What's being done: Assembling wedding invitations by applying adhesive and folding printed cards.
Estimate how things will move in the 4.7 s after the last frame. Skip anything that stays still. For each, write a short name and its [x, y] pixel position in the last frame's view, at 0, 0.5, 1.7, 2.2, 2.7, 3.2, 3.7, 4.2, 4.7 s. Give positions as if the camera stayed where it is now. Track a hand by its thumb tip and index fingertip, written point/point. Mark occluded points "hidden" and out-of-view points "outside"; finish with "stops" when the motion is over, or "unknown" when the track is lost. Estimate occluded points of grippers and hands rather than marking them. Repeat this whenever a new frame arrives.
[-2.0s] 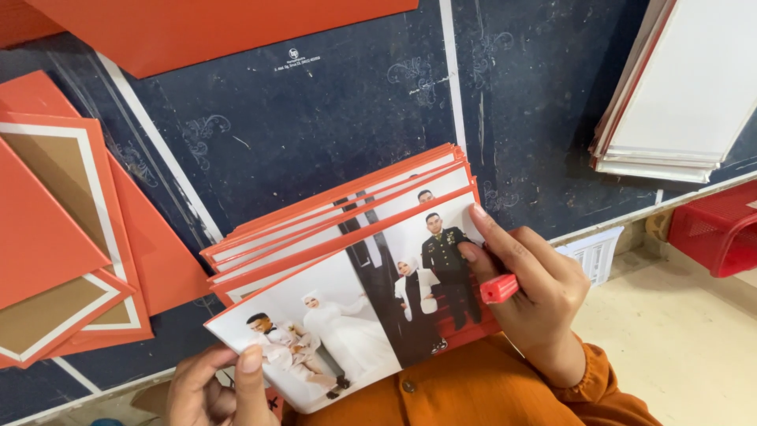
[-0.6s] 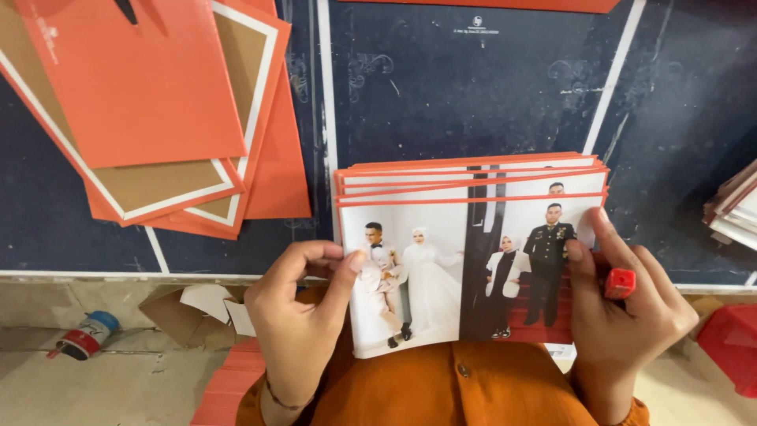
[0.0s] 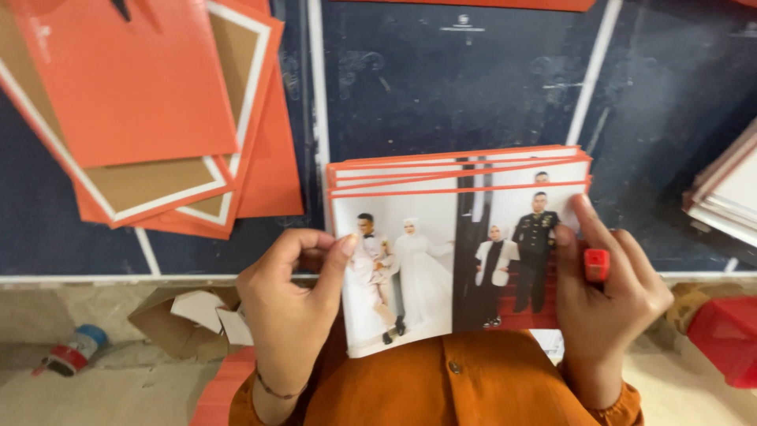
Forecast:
red stick-shaped tool: [596, 264] [576, 261] [614, 268] [599, 267] [590, 266] [543, 307] [477, 251] [329, 229] [316, 191]
folding wedding photo invitation: [459, 266] [445, 268] [441, 253] [442, 244] [453, 253] [447, 253] [449, 264] [450, 274] [447, 290]
left hand: [349, 239]/[333, 252] [348, 238]/[328, 247] [381, 249]/[320, 246] [383, 249]/[321, 245] [372, 253]/[325, 260] [392, 277]/[376, 254] [389, 307]/[366, 254] [372, 331]/[340, 287] [370, 339]/[321, 295]
right hand: [567, 223]/[584, 200] [570, 229]/[588, 199] [548, 289]/[557, 288] [539, 287]/[560, 302] [543, 282]/[614, 299] [544, 293]/[533, 283] [514, 255]/[475, 235] [373, 242]/[329, 225] [379, 202]/[319, 187]

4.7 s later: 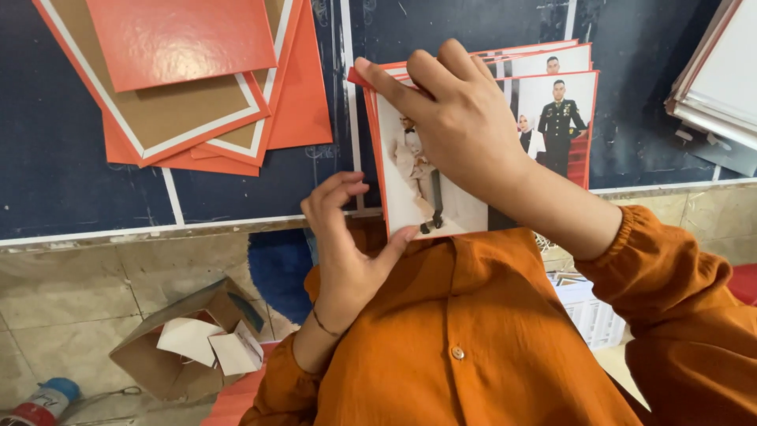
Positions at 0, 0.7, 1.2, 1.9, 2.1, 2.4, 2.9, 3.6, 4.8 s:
red stick-shaped tool: [358, 76] [470, 234] [529, 214] [606, 186] [641, 154] [453, 187] [413, 147] outside [735, 109]
folding wedding photo invitation: [487, 156] [497, 141] [519, 116] [507, 125] [517, 116] [510, 112] [500, 110] [495, 143] [678, 96]
left hand: [415, 227]/[363, 189] [482, 190]/[491, 180] [517, 207]/[541, 168] [501, 196]/[550, 157] [440, 184]/[421, 140] [409, 202]/[393, 196] [420, 215]/[406, 216] [420, 230]/[391, 166] [502, 164]/[528, 159]
right hand: [415, 86]/[363, 67] [499, 248]/[476, 224] [552, 232]/[543, 202] [616, 205]/[623, 167] [636, 182]/[652, 145] [478, 216]/[473, 176] [441, 169]/[428, 132] outside [721, 91]/[742, 80]

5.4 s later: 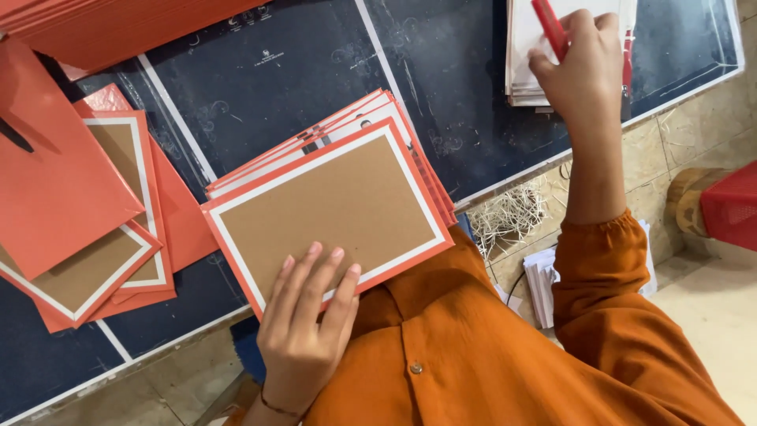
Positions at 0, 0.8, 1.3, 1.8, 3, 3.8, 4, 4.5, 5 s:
red stick-shaped tool: [551, 28] [676, 22] [720, 15] [671, 88] hidden [352, 340] [385, 252] [578, 181] [675, 145]
brown board with orange border: [329, 215] [329, 227] [316, 257] stops
folding wedding photo invitation: [568, 35] [590, 39] [606, 29] [496, 83] [148, 239] [298, 225] [303, 208] [157, 247] [164, 275]
left hand: [351, 278]/[357, 270] [350, 277]/[357, 267] [359, 285]/[354, 268] [364, 267]/[352, 172] [195, 268]/[190, 231] [284, 306]/[306, 233] [324, 311]/[315, 239] [87, 303]/[94, 288] [44, 294]/[52, 287]
right hand: [535, 54]/[565, 35] [632, 29]/[659, 29] [673, 16]/[692, 17] [591, 78]/[616, 79] unknown

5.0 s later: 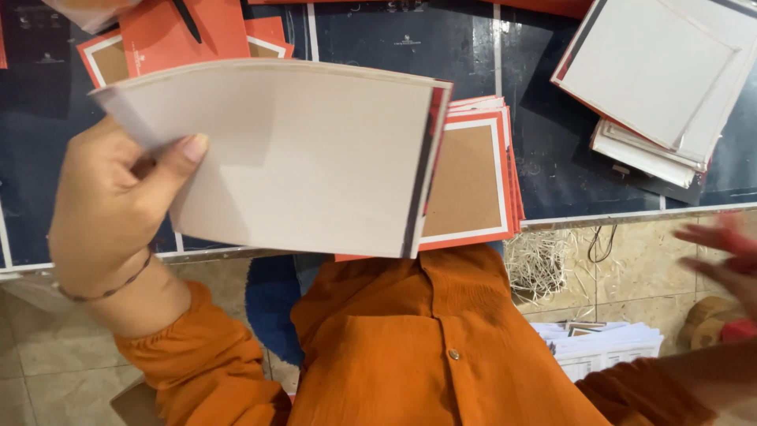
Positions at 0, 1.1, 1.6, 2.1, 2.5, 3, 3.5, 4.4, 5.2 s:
red stick-shaped tool: [733, 239] [470, 281] [716, 277] [660, 242] [620, 217] [653, 228] [634, 211] [510, 183] [513, 178]
folding wedding photo invitation: [296, 160] [389, 175] [380, 216] [347, 187] [372, 215] [526, 279] [444, 237] [403, 177] [408, 173]
left hand: [199, 138]/[198, 139] [336, 124]/[360, 90] [307, 145]/[338, 130] [228, 220]/[284, 185] [301, 242]/[329, 254] [396, 223]/[394, 177] [295, 262]/[332, 252] [319, 198]/[313, 214] [323, 192]/[314, 212]
right hand: [666, 272]/[667, 235] [435, 272]/[457, 285] [673, 208]/[690, 237] unknown

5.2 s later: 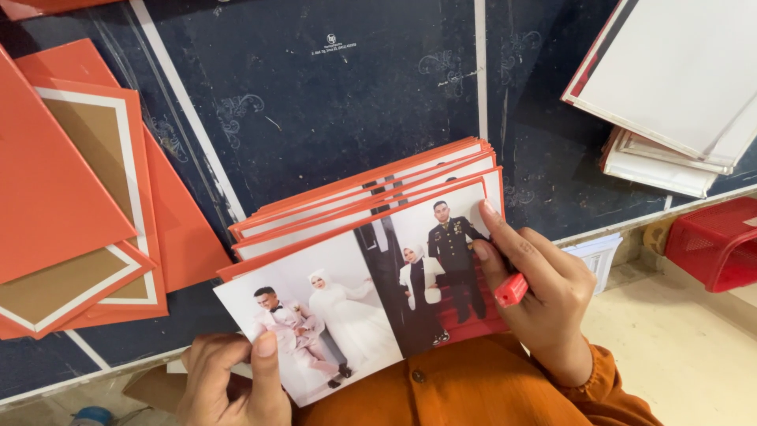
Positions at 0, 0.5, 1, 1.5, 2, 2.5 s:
red stick-shaped tool: [511, 290] [514, 284] [531, 271] [529, 267] [514, 272] [507, 274]
left hand: [265, 333]/[260, 352] [272, 325]/[269, 351] [274, 324]/[270, 355] [264, 323]/[270, 345] [269, 318]/[269, 344] [273, 313]/[273, 349]

